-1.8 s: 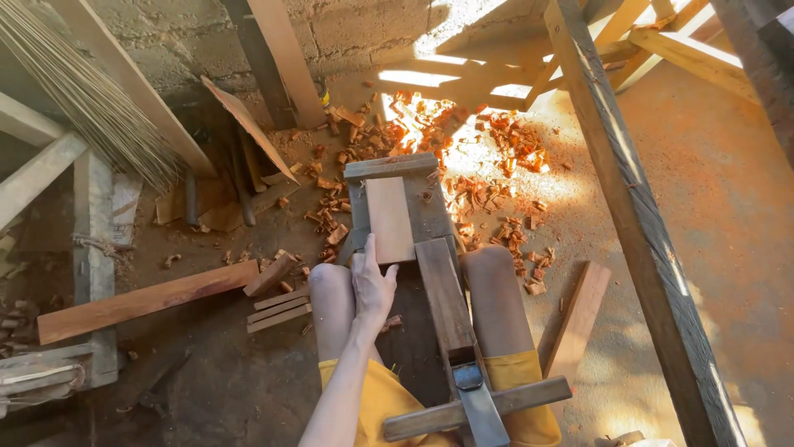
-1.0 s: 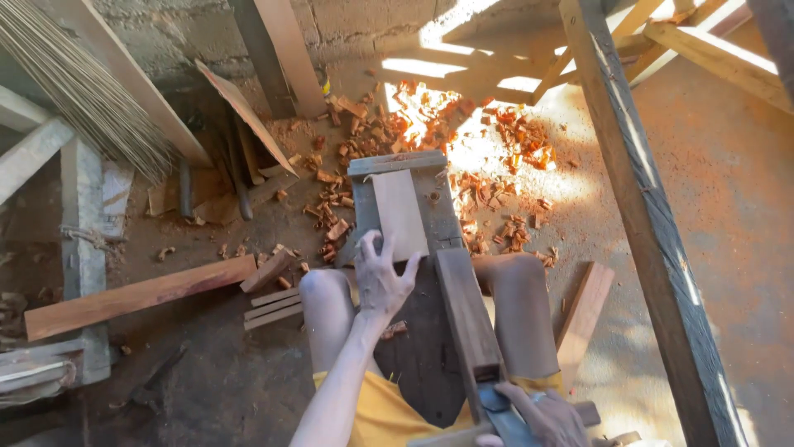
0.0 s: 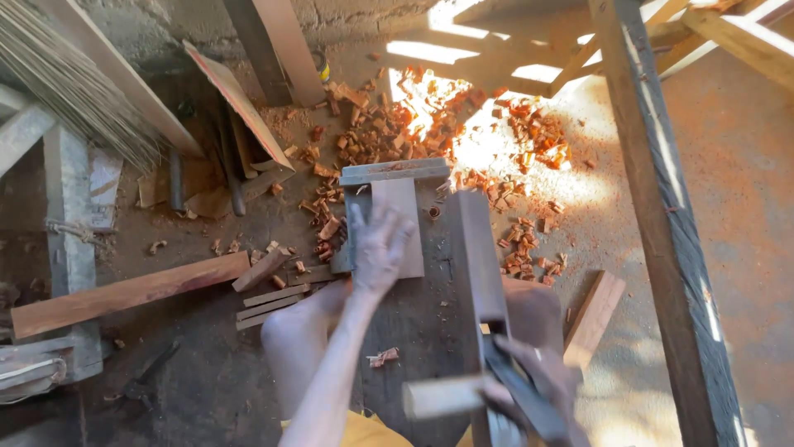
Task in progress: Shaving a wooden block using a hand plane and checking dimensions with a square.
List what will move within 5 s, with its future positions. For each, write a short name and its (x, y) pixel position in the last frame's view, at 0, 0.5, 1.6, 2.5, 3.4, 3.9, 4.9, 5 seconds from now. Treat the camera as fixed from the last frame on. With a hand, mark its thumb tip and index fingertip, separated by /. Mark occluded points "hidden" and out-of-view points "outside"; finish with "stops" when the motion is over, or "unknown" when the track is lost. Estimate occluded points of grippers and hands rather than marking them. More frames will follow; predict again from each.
wooden hand plane with crossbar handle: (489, 320) (405, 160) (512, 319) (425, 154) (516, 330) (519, 324) (420, 268) (417, 229)
rectangular wooden block: (397, 227) (390, 216) (423, 257) (409, 199) (372, 246) (381, 238) (377, 214) (377, 214)
left hand: (408, 233)/(391, 209) (434, 231)/(399, 173) (445, 275)/(424, 236) (458, 221)/(427, 171) (343, 252)/(360, 219) (354, 239)/(367, 215) (446, 328)/(413, 272) (445, 284)/(412, 233)
right hand: (493, 376)/(502, 340) (412, 212)/(412, 179) (493, 392)/(525, 329) (431, 203)/(437, 181) (502, 411)/(531, 356) (500, 401)/(530, 348) (435, 314)/(429, 274) (429, 274)/(424, 236)

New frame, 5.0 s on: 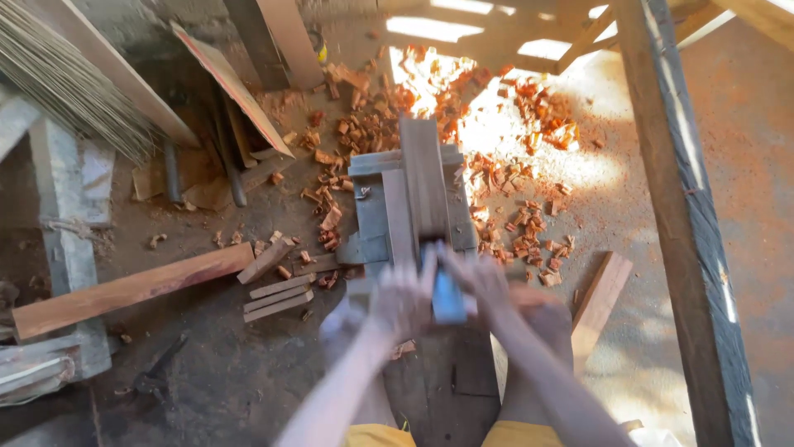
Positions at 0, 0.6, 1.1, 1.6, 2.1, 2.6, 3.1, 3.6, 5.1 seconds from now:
wooden hand plane with crossbar handle: (431, 230) (433, 254) (433, 293) (426, 242) (422, 182) (406, 150) (408, 188) (419, 281) (414, 157)
left hand: (464, 297)/(427, 240) (464, 318)/(427, 264) (460, 360)/(424, 301) (443, 317)/(406, 265) (430, 256)/(398, 210) (432, 225)/(396, 180) (437, 263)/(398, 213) (441, 338)/(407, 284) (450, 209)/(424, 163)
right hand: (446, 281)/(440, 242) (451, 302)/(441, 258) (449, 335)/(439, 293) (433, 303)/(419, 260) (427, 251)/(418, 217) (407, 218)/(409, 186) (417, 250)/(409, 212) (436, 322)/(423, 288) (429, 204)/(431, 158)

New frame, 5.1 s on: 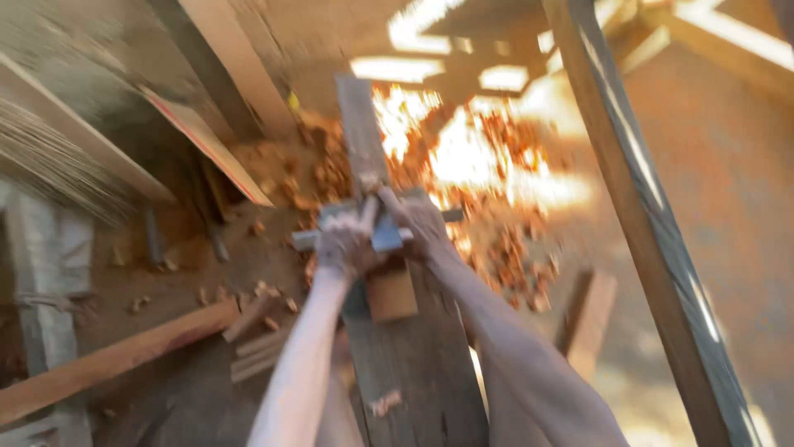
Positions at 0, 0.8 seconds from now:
left hand: (404, 236)/(373, 193) outside
right hand: (384, 231)/(380, 186) (445, 195)/(446, 185)

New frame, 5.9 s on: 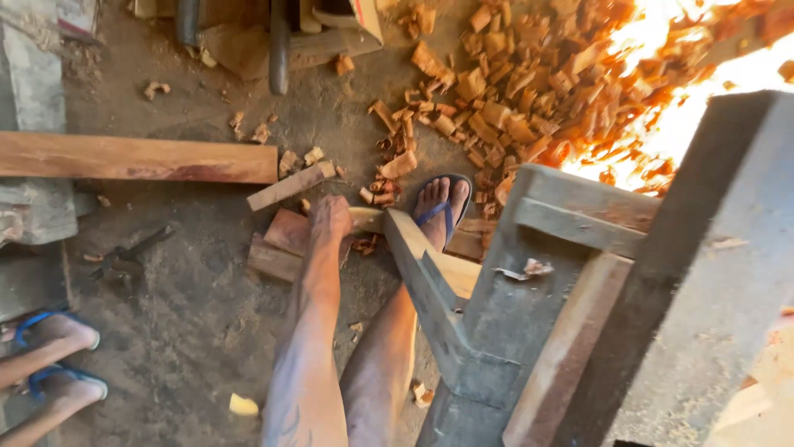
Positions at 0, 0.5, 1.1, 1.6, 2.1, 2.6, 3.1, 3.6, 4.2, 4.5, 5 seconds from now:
wooden hand plane with crossbar handle: (695, 335) (695, 335) (695, 335) (452, 201) (446, 207) (469, 203) (521, 198) (522, 239) (595, 79) (504, 265) (573, 135)
thin wooden stick: hidden (335, 192) (455, 318) outside (680, 301) (736, 343) (718, 364) stops
left hand: (349, 211)/(344, 206) (330, 189)/(325, 168) outside (440, 424)/(430, 397) (490, 417)/(505, 398) (492, 425)/(525, 401) (470, 441)/(481, 422) outside outside/(708, 321) outside/(564, 431) outside/(661, 385)

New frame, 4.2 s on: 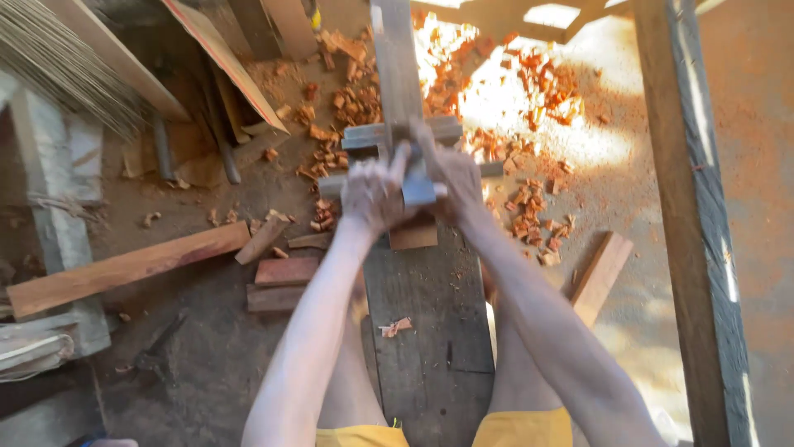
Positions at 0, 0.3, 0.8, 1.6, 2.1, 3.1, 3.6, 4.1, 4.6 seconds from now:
wooden hand plane with crossbar handle: (403, 122) (428, 247) (416, 157) (425, 185) (419, 117) (422, 204) (402, 95) (413, 226) (407, 125)
left hand: (442, 195)/(404, 143) (461, 304)/(423, 247) (452, 233)/(414, 178) (458, 255)/(419, 199) (448, 191)/(414, 140) (457, 272)/(418, 218) (440, 181)/(406, 134) (453, 299)/(413, 241) (440, 193)/(405, 141)
right hand: (409, 180)/(414, 142) (450, 277)/(438, 248) (427, 215)/(428, 178) (432, 242)/(434, 200) (419, 185)/(420, 135) (437, 259)/(433, 220) (416, 178)/(418, 120) (435, 282)/(429, 243) (412, 179)/(419, 133)

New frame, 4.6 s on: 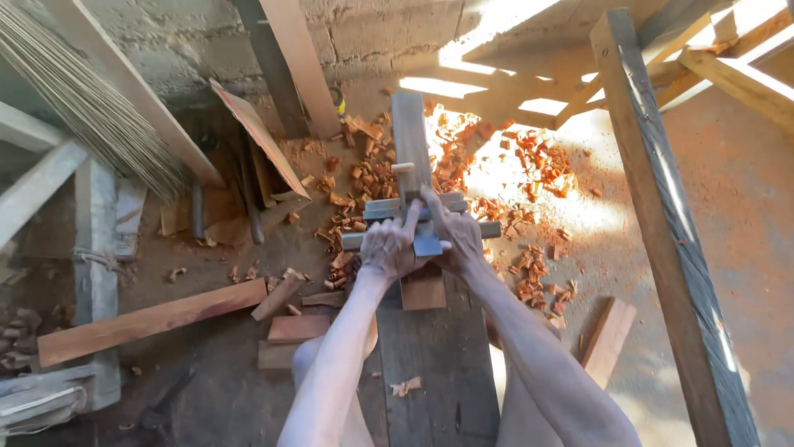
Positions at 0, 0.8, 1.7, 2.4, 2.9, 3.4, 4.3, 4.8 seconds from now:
wooden hand plane with crossbar handle: (416, 186) (424, 191) (416, 263) (410, 198) (413, 198) (414, 185) (407, 195) (484, 378)
rectangular wooden block: (422, 273) (422, 273) (422, 273) (422, 273) (422, 273) (422, 273) (422, 273) (416, 291)
left hand: (445, 246)/(414, 199) (443, 254)/(420, 210) (450, 328)/(417, 278) (441, 258)/(407, 215) (440, 266)/(409, 223) (440, 231)/(409, 187) (432, 246)/(412, 204) (432, 287)/(396, 249)
right hand: (419, 233)/(426, 192) (430, 256)/(430, 234) (438, 316)/(432, 283) (416, 250)/(421, 216) (415, 270)/(420, 234) (417, 224)/(420, 182) (427, 227)/(420, 199) (518, 423)/(509, 412)

